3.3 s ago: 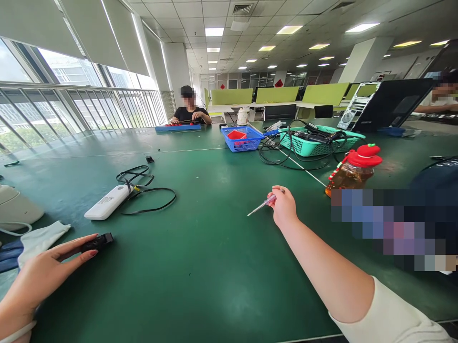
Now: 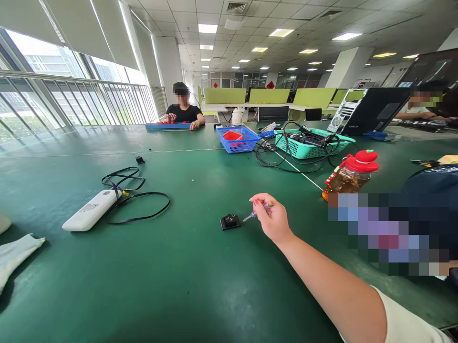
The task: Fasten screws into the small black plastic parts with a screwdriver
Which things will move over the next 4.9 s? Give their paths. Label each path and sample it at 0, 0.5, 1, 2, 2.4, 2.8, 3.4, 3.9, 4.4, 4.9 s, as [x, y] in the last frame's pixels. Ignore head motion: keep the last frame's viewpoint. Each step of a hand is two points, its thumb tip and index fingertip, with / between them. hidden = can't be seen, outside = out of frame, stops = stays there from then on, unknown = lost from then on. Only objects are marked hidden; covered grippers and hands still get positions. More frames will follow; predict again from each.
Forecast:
small screwdriver with clear purple handle: [258, 212] [258, 212] [258, 214] [258, 232] [256, 231] [253, 238] stops
right hand: [255, 201]/[250, 204] [255, 201]/[250, 204] [253, 204]/[252, 221] [250, 224]/[250, 234] [248, 226]/[247, 235] [237, 239]/[247, 243] [240, 232]/[246, 240] [240, 230]/[246, 240] [240, 231]/[246, 241] [238, 232]/[244, 243]

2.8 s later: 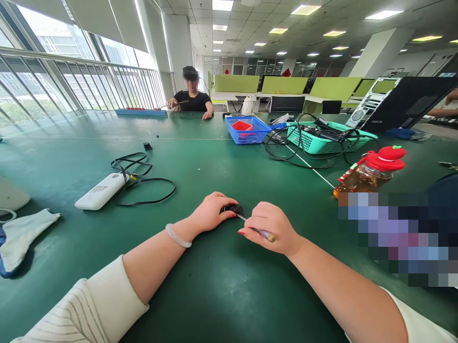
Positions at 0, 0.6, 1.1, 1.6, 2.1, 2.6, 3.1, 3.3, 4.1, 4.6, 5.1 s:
right hand: [240, 229]/[250, 234] [244, 222]/[249, 231] [245, 220]/[249, 231] [244, 221]/[250, 231] [242, 223]/[248, 233] stops

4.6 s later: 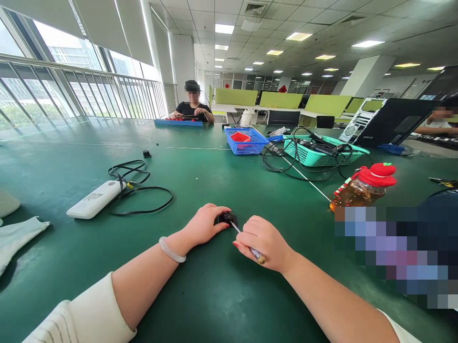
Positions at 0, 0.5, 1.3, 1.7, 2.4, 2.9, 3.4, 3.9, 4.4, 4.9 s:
small screwdriver with clear purple handle: [249, 245] [249, 243] [250, 242] [258, 228] [261, 215] [259, 211] [257, 212] [255, 214] [265, 221] [259, 219]
right hand: [236, 239]/[243, 248] [236, 238]/[243, 247] [237, 238]/[243, 246] [247, 221]/[250, 235] [259, 199]/[259, 216] [256, 204]/[258, 209] [255, 206]/[256, 211] [255, 205]/[256, 212] [256, 212]/[258, 226] [251, 212]/[250, 223]

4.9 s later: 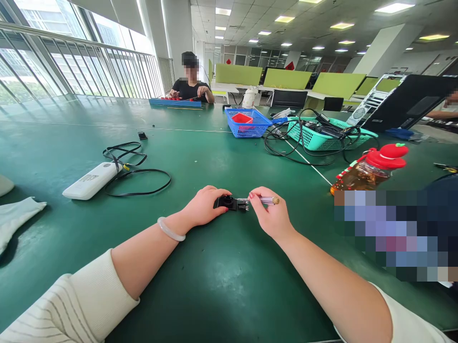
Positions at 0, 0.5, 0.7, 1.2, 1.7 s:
small screwdriver with clear purple handle: [258, 200] [245, 217] [254, 210] [258, 200] [268, 199]
black plastic housing: [226, 203] [227, 204] [225, 204] [228, 196] [215, 195]
left hand: [227, 208]/[232, 195] [230, 212]/[234, 197] [231, 212]/[233, 197] [229, 201]/[233, 190] [216, 196]/[219, 194]
right hand: [250, 194]/[249, 204] [237, 216]/[239, 221] [243, 206]/[244, 215] [251, 194]/[248, 203] [265, 184]/[265, 204]

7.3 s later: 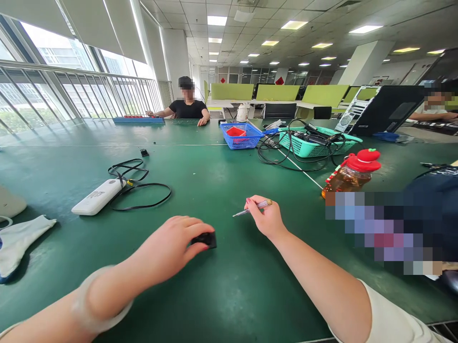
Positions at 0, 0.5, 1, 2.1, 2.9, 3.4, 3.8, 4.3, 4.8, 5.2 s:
small screwdriver with clear purple handle: [252, 209] [249, 203] [257, 217] [258, 216] hidden hidden hidden [250, 225] [244, 249] [248, 240]
black plastic housing: [205, 239] [228, 219] stops
left hand: [205, 242]/[211, 233] [231, 224]/[234, 215] stops
right hand: [248, 198]/[248, 213] [242, 200]/[241, 207] [252, 207]/[250, 225] [259, 201]/[251, 210] unknown

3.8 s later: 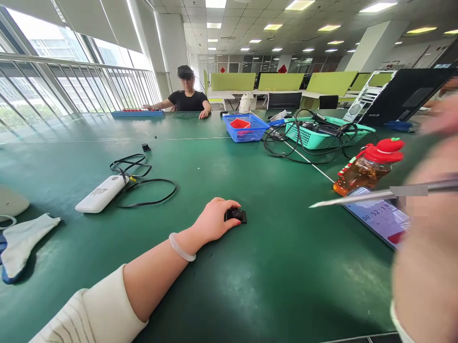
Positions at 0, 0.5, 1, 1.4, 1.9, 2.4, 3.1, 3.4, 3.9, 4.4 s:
small screwdriver with clear purple handle: hidden [264, 222] [257, 246] [261, 237] [264, 235] [270, 202] [270, 200] [269, 200] [267, 198] [264, 199]

